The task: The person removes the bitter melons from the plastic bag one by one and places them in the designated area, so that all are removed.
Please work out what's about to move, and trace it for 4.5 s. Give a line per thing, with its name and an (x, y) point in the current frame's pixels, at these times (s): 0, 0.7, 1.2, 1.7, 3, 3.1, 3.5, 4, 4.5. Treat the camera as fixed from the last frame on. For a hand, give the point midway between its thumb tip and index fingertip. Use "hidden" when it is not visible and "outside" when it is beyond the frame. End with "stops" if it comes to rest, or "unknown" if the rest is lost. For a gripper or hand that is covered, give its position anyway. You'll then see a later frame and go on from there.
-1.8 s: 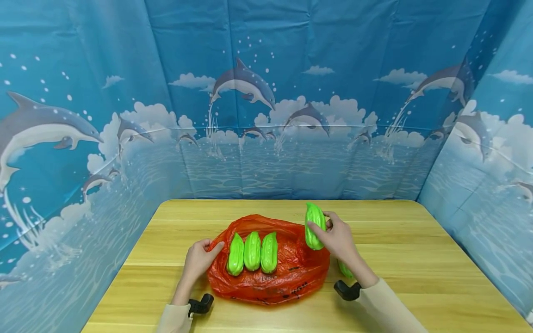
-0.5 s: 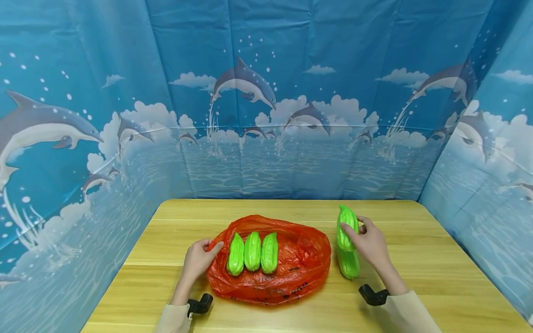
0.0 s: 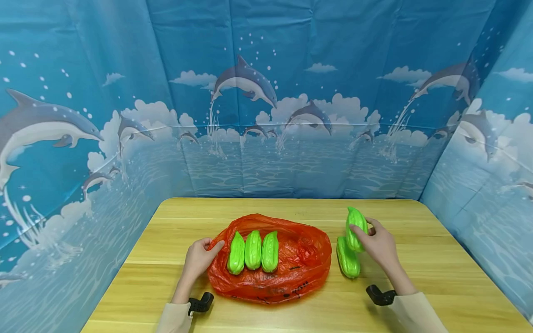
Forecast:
green bitter melon: (356, 229) (362, 235) (364, 240) (366, 245) (366, 252) stops
right hand: (367, 221) (373, 227) (374, 232) (375, 237) (373, 243) stops

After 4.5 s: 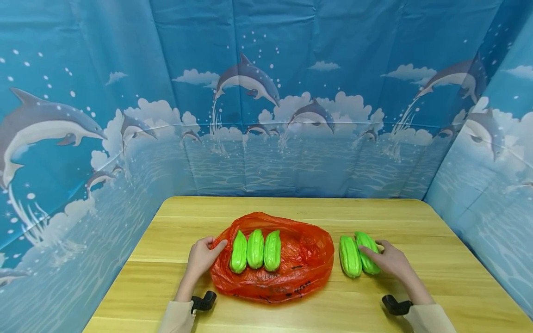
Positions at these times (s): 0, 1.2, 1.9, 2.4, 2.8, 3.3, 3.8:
right hand: (378, 243) (377, 224) (355, 216) (345, 216) (334, 216) (318, 218) (305, 224)

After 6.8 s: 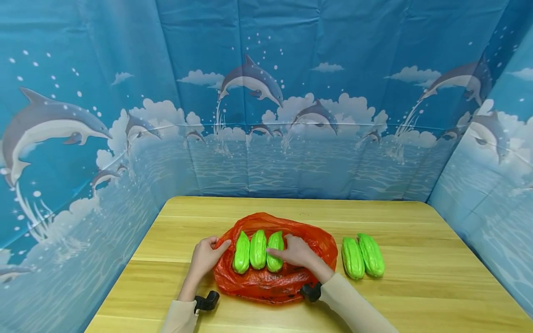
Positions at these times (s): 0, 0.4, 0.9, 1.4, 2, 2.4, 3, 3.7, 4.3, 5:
green bitter melon: (275, 252) (275, 251) (275, 251) (276, 251) (277, 250) (277, 249) (277, 247) (280, 242) (282, 239) (289, 235)
right hand: (285, 243) (284, 244) (283, 242) (284, 242) (285, 239) (285, 238) (285, 237) (286, 232) (287, 231) (295, 226)

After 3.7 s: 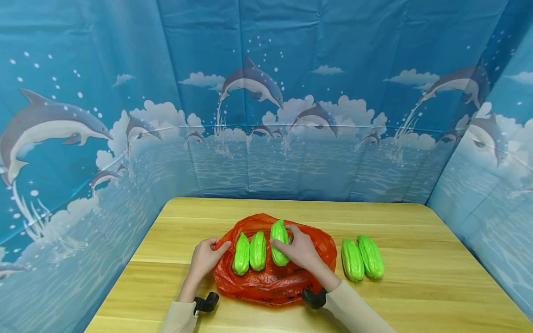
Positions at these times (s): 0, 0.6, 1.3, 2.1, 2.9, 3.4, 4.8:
green bitter melon: (280, 243) (282, 241) (289, 236) (301, 230) (317, 224) (330, 223) (361, 229)
right hand: (286, 233) (287, 232) (294, 228) (307, 220) (324, 214) (339, 213) (369, 220)

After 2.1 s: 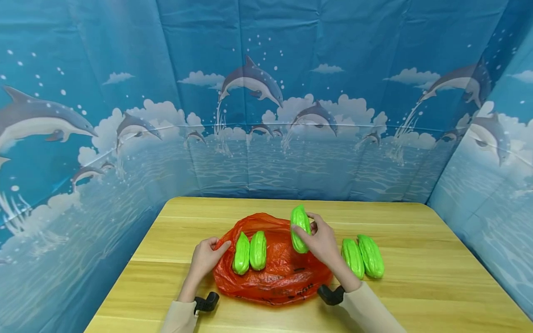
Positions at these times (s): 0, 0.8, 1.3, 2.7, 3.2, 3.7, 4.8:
green bitter melon: (301, 229) (317, 224) (330, 222) (361, 229) (367, 230) (375, 234) (385, 239)
right hand: (307, 219) (324, 213) (339, 212) (369, 219) (376, 220) (383, 223) (395, 231)

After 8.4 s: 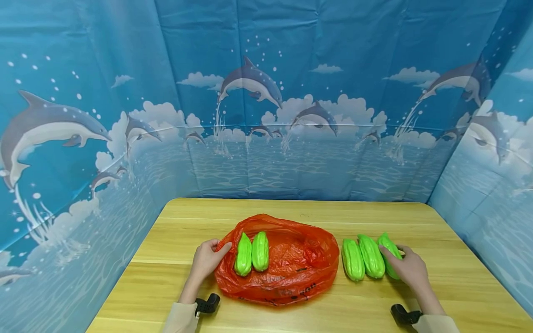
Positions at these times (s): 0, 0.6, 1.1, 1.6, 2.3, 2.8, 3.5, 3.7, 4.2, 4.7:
right hand: (400, 245) (401, 244) (400, 235) (393, 225) (370, 218) (349, 220) (322, 225) (316, 226) (300, 232) (290, 237)

